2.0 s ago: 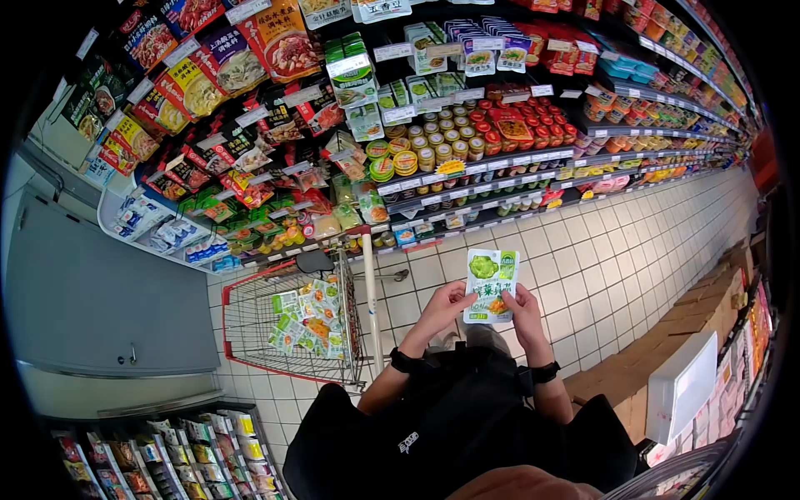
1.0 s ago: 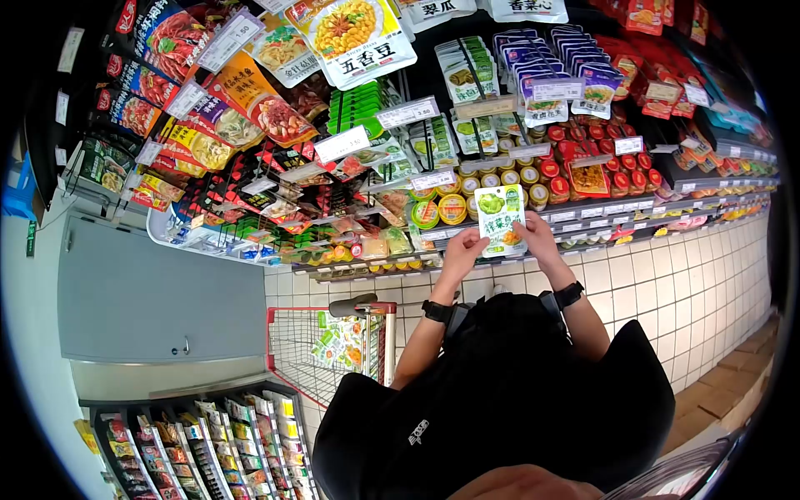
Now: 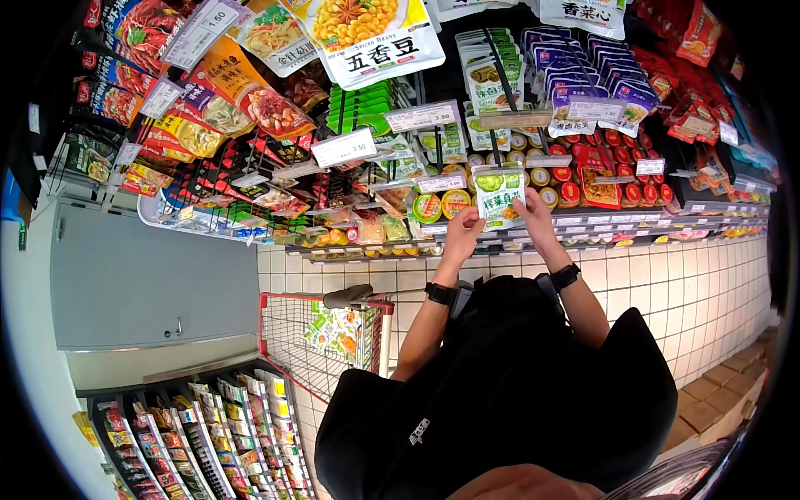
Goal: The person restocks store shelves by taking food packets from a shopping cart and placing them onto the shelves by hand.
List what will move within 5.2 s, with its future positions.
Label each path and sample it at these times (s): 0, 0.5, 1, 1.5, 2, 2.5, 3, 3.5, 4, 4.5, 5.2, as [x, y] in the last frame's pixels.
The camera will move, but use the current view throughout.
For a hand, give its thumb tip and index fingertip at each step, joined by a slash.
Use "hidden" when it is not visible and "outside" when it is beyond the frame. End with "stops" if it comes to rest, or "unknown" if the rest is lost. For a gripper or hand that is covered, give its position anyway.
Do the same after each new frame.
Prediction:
green and white pickled mustard packet: [500, 197] [500, 193] [495, 175] [492, 149] [491, 144] [487, 137] [487, 137] [487, 137] [487, 137] hidden hidden
left hand: [485, 221]/[483, 212] [483, 216]/[482, 204] [479, 212]/[476, 199] [475, 212]/[477, 202] [471, 219]/[476, 211] [466, 229]/[473, 225] [488, 235]/[496, 231] [445, 282]/[454, 277] [388, 371]/[395, 366] [376, 419]/[383, 413] [401, 481]/[406, 474]
right hand: [515, 201]/[514, 192] [513, 194]/[512, 186] [509, 178]/[509, 170] [502, 156]/[505, 148] [500, 146]/[501, 142] [530, 201]/[527, 192] [544, 226]/[536, 208] [505, 275]/[497, 256] [442, 358]/[437, 345] [413, 419]/[408, 404] [453, 462]/[445, 454]

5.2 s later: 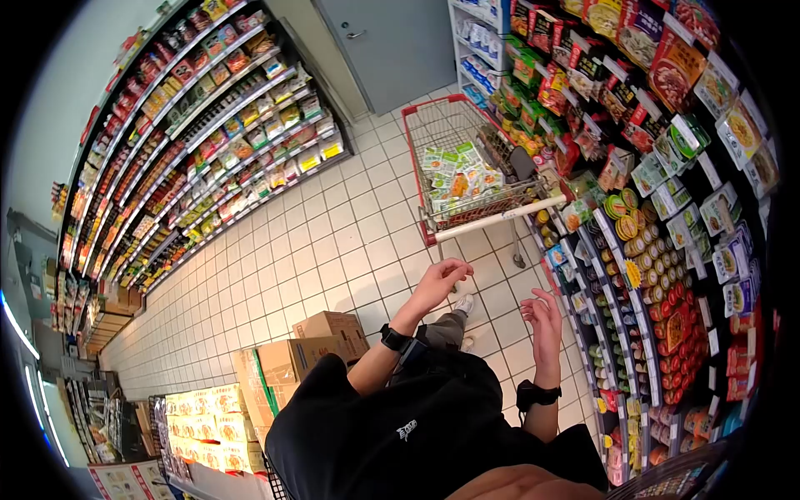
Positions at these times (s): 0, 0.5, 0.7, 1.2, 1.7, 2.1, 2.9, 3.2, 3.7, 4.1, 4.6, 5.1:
green and white dried radish packet: hidden hidden hidden hidden hidden hidden hidden hidden hidden [482, 170] [481, 162] [481, 153]
left hand: [465, 269]/[472, 272] [418, 269]/[425, 270] [388, 258]/[396, 257] [318, 212]/[326, 213] [328, 172]/[335, 176] [350, 128]/[356, 133] [440, 123]/[442, 129] [465, 146]/[465, 151] [483, 171]/[478, 171] [489, 176]/[483, 177] [479, 167]/[479, 169] [465, 147]/[470, 148]

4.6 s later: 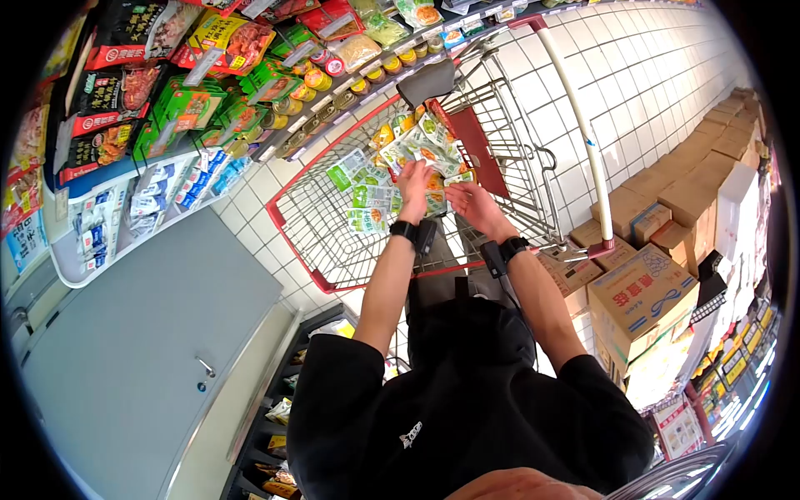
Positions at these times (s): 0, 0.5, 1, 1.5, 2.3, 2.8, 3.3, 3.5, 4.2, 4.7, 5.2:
green and white dried radish packet: [408, 157] [446, 170] [497, 196] [551, 251] [561, 349] [643, 323] [707, 285] [716, 262] [732, 120] [695, 49] outside
left hand: [422, 161]/[421, 160] [442, 202]/[437, 192] [476, 235]/[472, 221] [523, 287]/[521, 271] [532, 359]/[532, 354] [625, 337]/[626, 323] [700, 297]/[697, 291] [711, 274]/[707, 268] [731, 127]/[726, 127] [696, 57]/[691, 62] outside
right hand: [463, 183]/[451, 186] [462, 178]/[455, 167] [517, 205]/[504, 194] [563, 284]/[560, 251] [561, 372]/[562, 355] [641, 344]/[642, 330] [701, 301]/[701, 292] [709, 278]/[710, 269] [737, 138]/[731, 129] [707, 62]/[700, 56] [676, 1]/outside

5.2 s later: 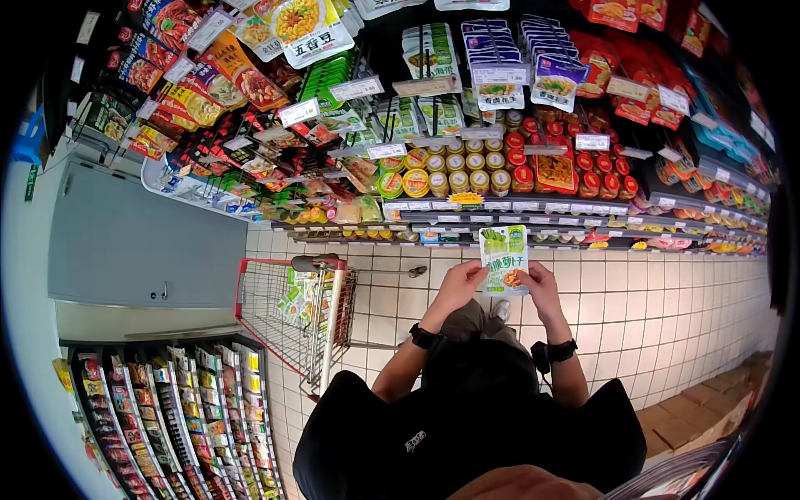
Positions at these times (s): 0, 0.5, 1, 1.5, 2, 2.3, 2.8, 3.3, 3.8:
green and white dried radish packet: [504, 260] [488, 199] [484, 163] [485, 153] [485, 148] [486, 136] [484, 125] hidden hidden
left hand: [487, 271]/[486, 271] [473, 209]/[471, 208] [469, 170]/[466, 175] [469, 160]/[469, 163] [467, 155]/[466, 154] [463, 154]/[462, 152] [454, 165]/[457, 160] [449, 179]/[455, 177] [455, 193]/[462, 190]
right hand: [520, 272]/[517, 268] [504, 213]/[501, 211] [499, 175]/[496, 173] [502, 164]/[498, 161] [501, 157]/[499, 155] [500, 144]/[498, 141] [496, 128]/[496, 126] [498, 166]/[498, 157] [532, 221]/[523, 137]

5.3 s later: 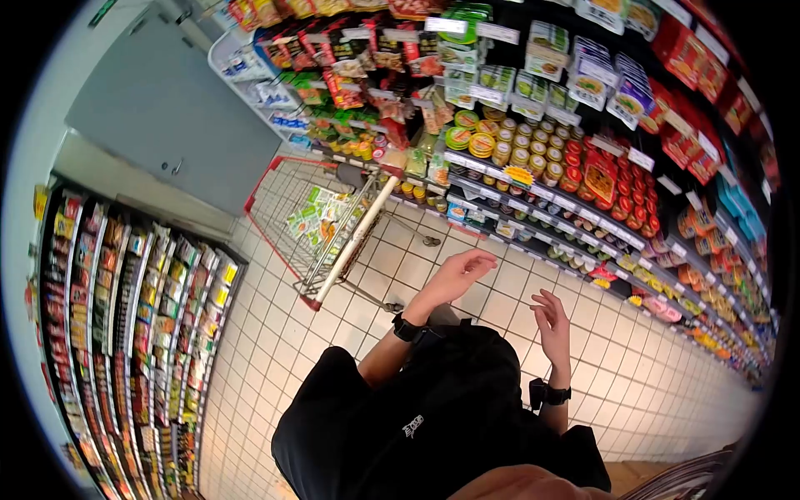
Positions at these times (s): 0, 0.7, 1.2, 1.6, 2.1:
left hand: [490, 266]/[494, 261] [286, 316]/[293, 309] [226, 349]/[231, 344] [213, 354]/[218, 349] [187, 301]/[192, 299]
right hand: [538, 311]/[542, 291] [313, 310]/[308, 294] [246, 335]/[242, 327] [226, 334]/[224, 331] [206, 278]/[206, 277]

